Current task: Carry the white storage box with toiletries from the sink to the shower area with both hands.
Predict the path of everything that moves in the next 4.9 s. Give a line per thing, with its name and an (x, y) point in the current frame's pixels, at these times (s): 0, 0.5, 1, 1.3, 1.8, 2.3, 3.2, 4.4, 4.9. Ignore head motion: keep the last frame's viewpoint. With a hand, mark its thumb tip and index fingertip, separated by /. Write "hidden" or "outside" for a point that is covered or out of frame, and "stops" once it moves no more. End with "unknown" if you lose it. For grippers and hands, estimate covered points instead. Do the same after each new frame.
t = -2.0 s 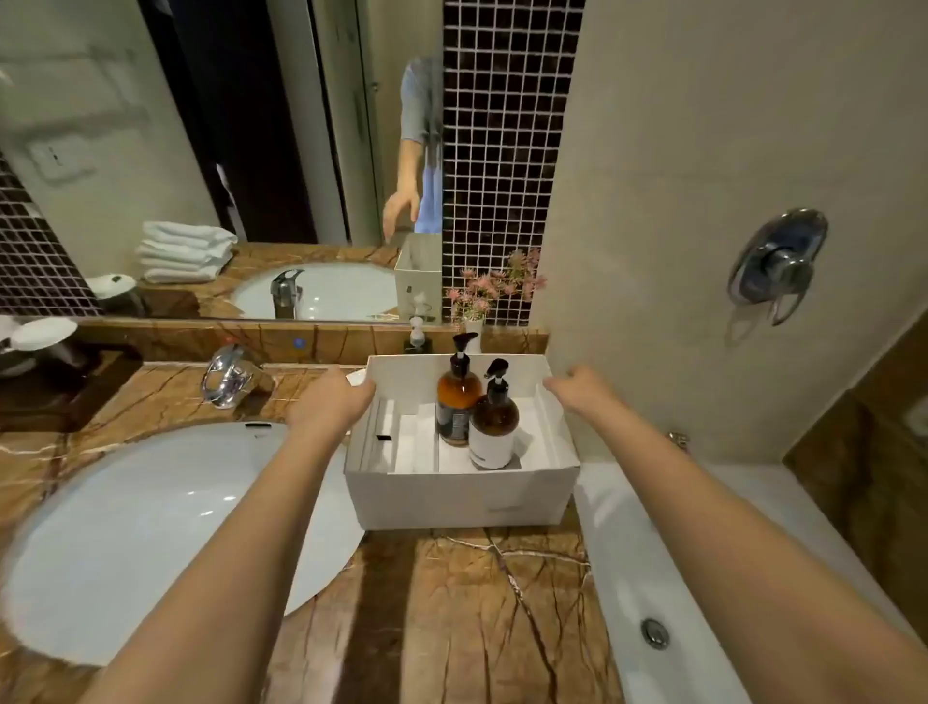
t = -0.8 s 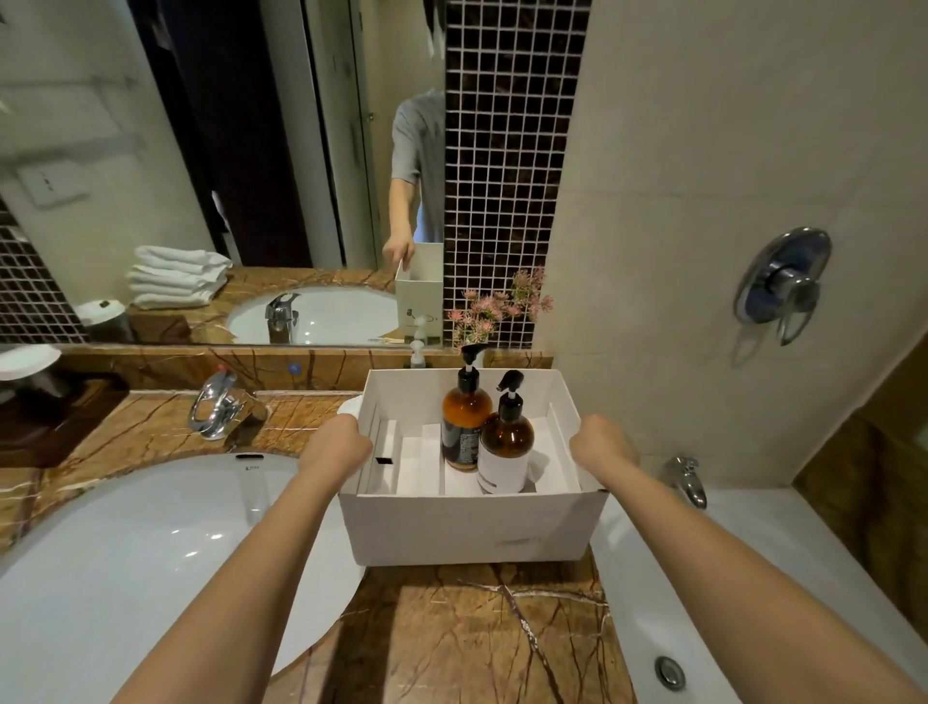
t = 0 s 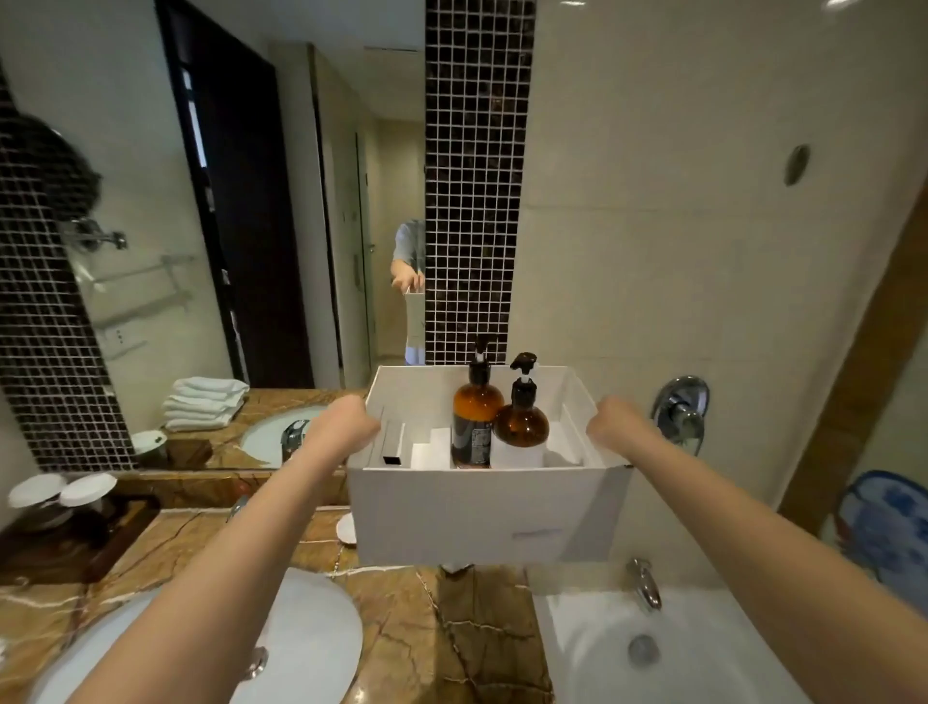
white storage box: (490, 472) (561, 478) (716, 517) outside hidden hidden hidden hidden hidden
amber pump bottle with black label: (476, 418) (551, 416) (722, 440) outside hidden hidden hidden hidden hidden
amber pump bottle with white label: (521, 431) (601, 434) (798, 482) outside hidden hidden hidden hidden hidden
left hand: (366, 422)/(363, 430) (430, 413)/(432, 419) (574, 403)/(579, 402) (725, 464)/(732, 466) unknown
right hand: (603, 424)/(597, 428) (694, 435)/(692, 429) outside outside unknown

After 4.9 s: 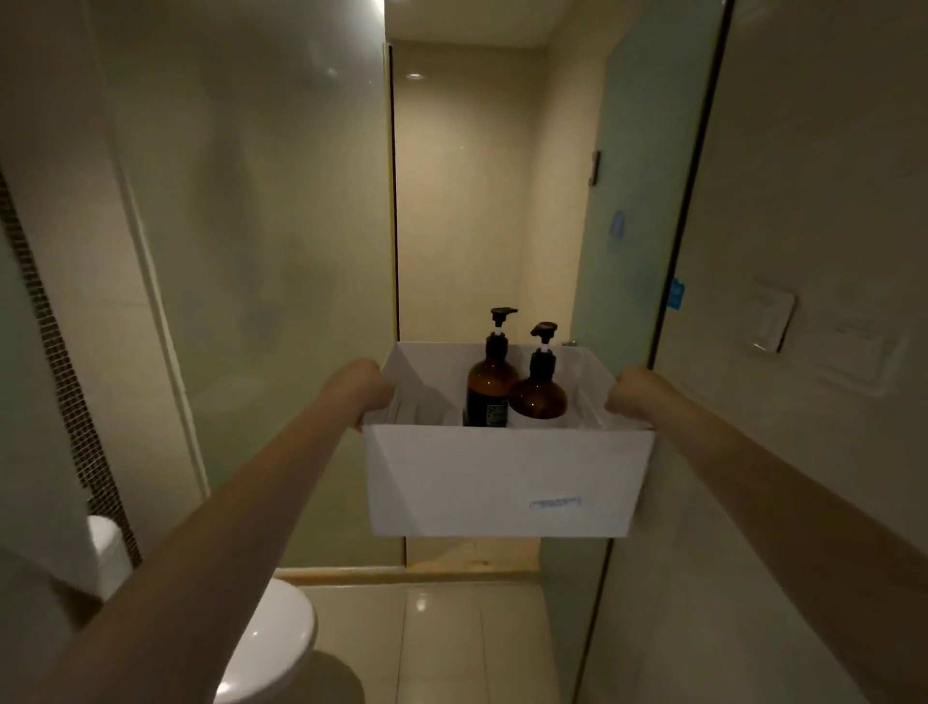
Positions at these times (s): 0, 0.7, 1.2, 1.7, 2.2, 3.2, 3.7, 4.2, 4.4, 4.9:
white storage box: (505, 441) (478, 351) (487, 323) (490, 310) (473, 287) (421, 271) (384, 279) (346, 274) (337, 274) (327, 274)
amber pump bottle with black label: (492, 388) (474, 320) (483, 301) (486, 292) (471, 271) (413, 257) (375, 265) (336, 261) (326, 261) (316, 261)
amber pump bottle with white label: (538, 398) (501, 327) (504, 306) (504, 295) (486, 274) (425, 258) (386, 265) (346, 261) (335, 262) (322, 261)
left hand: (387, 400)/(382, 400) (411, 319)/(409, 320) (435, 302)/(434, 303) (446, 293)/(447, 291) (434, 273)/(435, 272) (387, 261)/(388, 261) (354, 271)/(357, 269) (322, 267)/(322, 267) (315, 267)/(316, 267) (318, 268)/(313, 271)
right hand: (609, 402)/(614, 404) (549, 334)/(553, 336) (540, 309)/(543, 312) (532, 299)/(535, 303) (510, 275)/(511, 279) (441, 259)/(440, 260) (398, 265)/(396, 267) (354, 261)/(352, 263) (341, 260)/(340, 262) (324, 259)/(320, 261)

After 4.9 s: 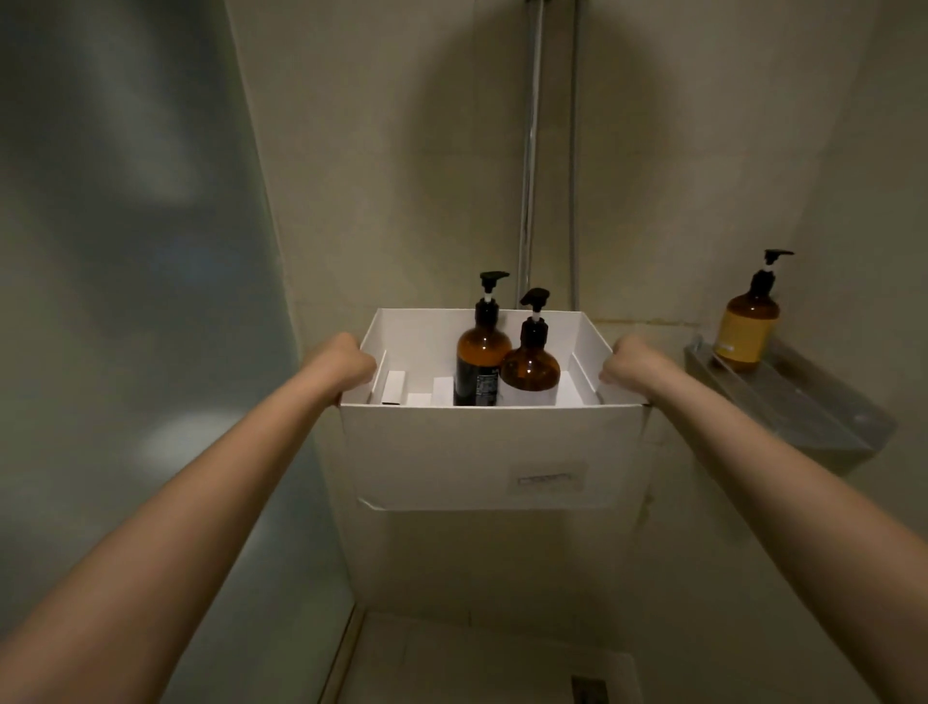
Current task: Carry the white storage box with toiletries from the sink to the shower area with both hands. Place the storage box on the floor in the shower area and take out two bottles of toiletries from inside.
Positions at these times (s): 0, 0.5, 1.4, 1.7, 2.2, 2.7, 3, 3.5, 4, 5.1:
white storage box: (492, 412) (505, 441) (501, 576) (503, 623) (498, 696) outside outside outside stops
amber pump bottle with black label: (480, 360) (495, 397) (497, 542) (501, 590) (495, 666) (487, 699) outside outside stops
amber pump bottle with white label: (529, 370) (540, 411) (527, 571) (527, 619) (517, 694) outside outside outside stops
left hand: (361, 375)/(361, 375) (387, 403)/(385, 403) (415, 560)/(416, 561) (428, 609)/(428, 611) (434, 683)/(434, 688) outside outside outside outside outside/(486, 702)
right hand: (603, 370)/(606, 367) (608, 405)/(608, 403) (577, 568)/(577, 571) (573, 622)/(571, 624) (559, 696)/(559, 699) outside outside outside outside outside

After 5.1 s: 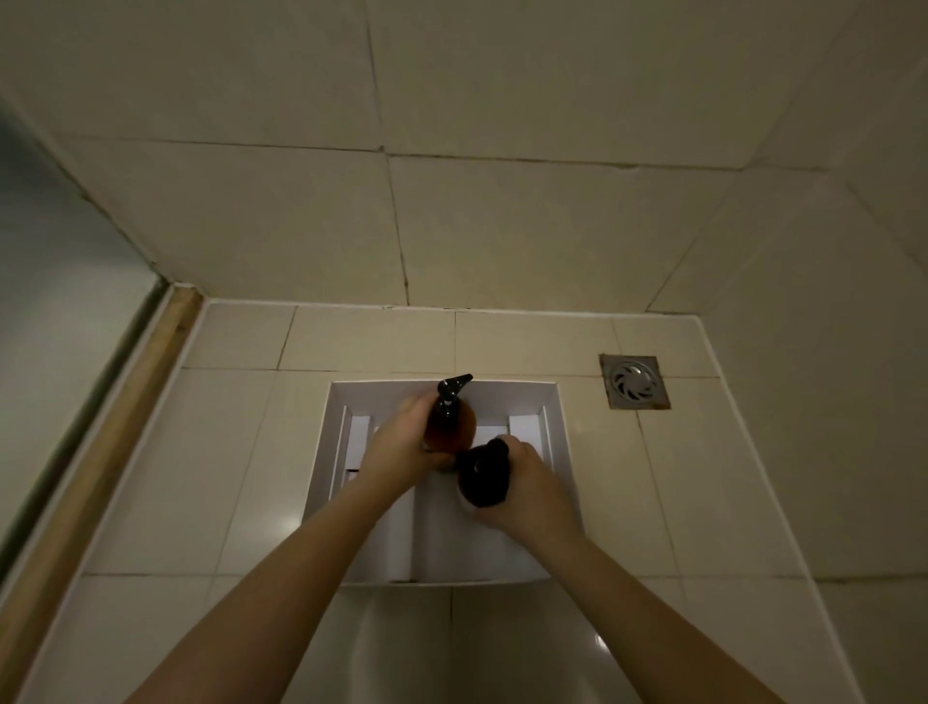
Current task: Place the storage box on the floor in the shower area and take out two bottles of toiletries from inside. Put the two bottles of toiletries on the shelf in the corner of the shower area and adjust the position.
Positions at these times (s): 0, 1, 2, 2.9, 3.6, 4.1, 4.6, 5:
amber pump bottle with black label: (448, 427) (391, 419) (283, 261) hidden hidden hidden hidden hidden
amber pump bottle with white label: (484, 476) (516, 441) (573, 249) hidden hidden hidden hidden hidden
left hand: (458, 459)/(446, 396) (412, 442)/(377, 377) (305, 270)/(247, 170) unknown
right hand: (461, 495)/(482, 458) (502, 475)/(516, 390) (549, 270)/(572, 156) unknown

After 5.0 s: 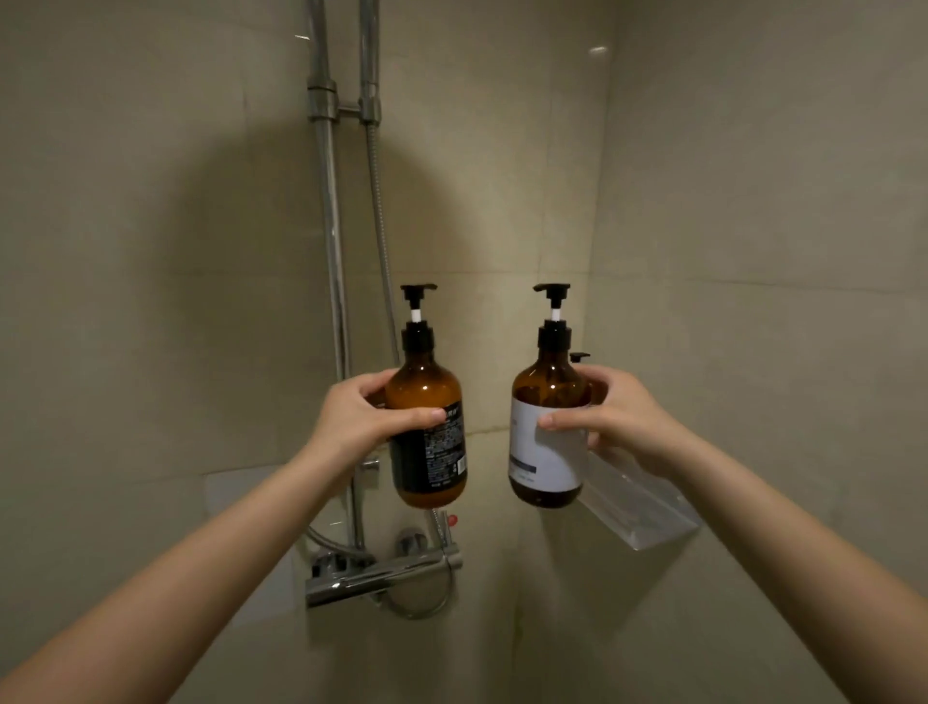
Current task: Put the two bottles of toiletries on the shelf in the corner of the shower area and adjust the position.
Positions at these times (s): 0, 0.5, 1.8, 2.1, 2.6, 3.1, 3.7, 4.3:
amber pump bottle with black label: (426, 428) (581, 389) (607, 441) (607, 447) (605, 446) stops
amber pump bottle with white label: (548, 428) (669, 402) (655, 472) (653, 470) (652, 471) (648, 471) stops
left hand: (439, 418)/(422, 377) (603, 379)/(576, 345) (625, 439)/(604, 401) (624, 448)/(601, 409) (618, 450)/(598, 408) (566, 391)/(570, 377) (574, 410)/(577, 389) (580, 408)/(580, 391)
right hand: (533, 423)/(537, 383) (647, 393)/(664, 359) (632, 472)/(664, 440) (629, 470)/(664, 439) (633, 476)/(659, 440) (645, 457)/(694, 428) (640, 453)/(675, 438) (632, 439)/(671, 433)

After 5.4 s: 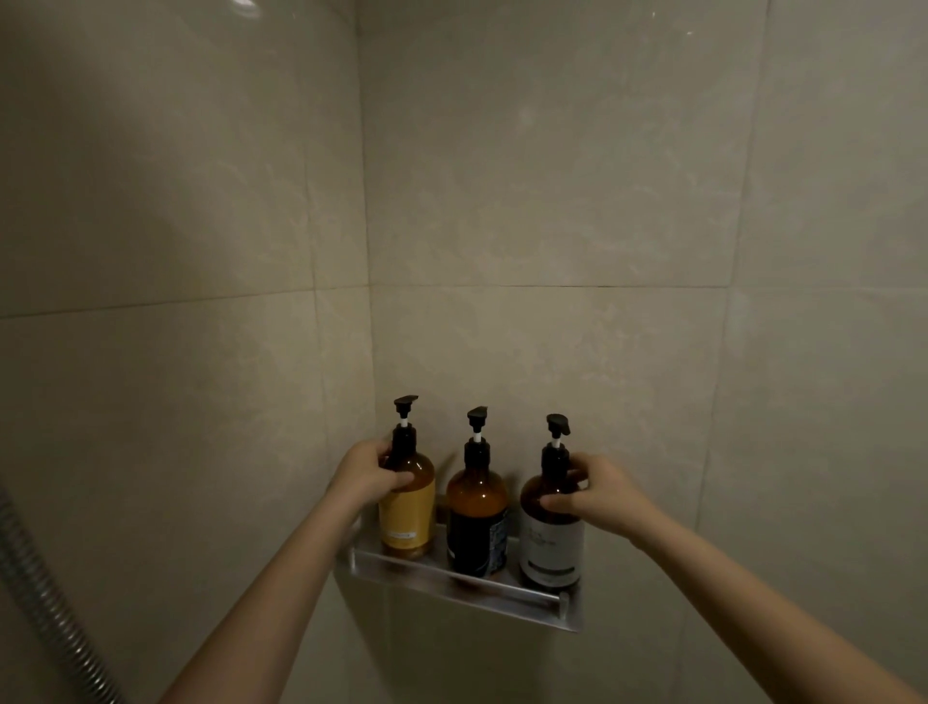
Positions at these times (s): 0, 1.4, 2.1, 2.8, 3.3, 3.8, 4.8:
left hand: (412, 477)/(401, 449) (498, 489)/(474, 446) (497, 489)/(473, 449) (499, 484)/(468, 464) (504, 486)/(469, 469) (507, 504)/(495, 473) (561, 510)/(544, 468)
right hand: (539, 495)/(550, 463) (538, 498)/(550, 464) (539, 497)/(555, 463) (545, 508)/(552, 467) (540, 506)/(550, 467) (576, 403)/(576, 410) (543, 414)/(566, 421)

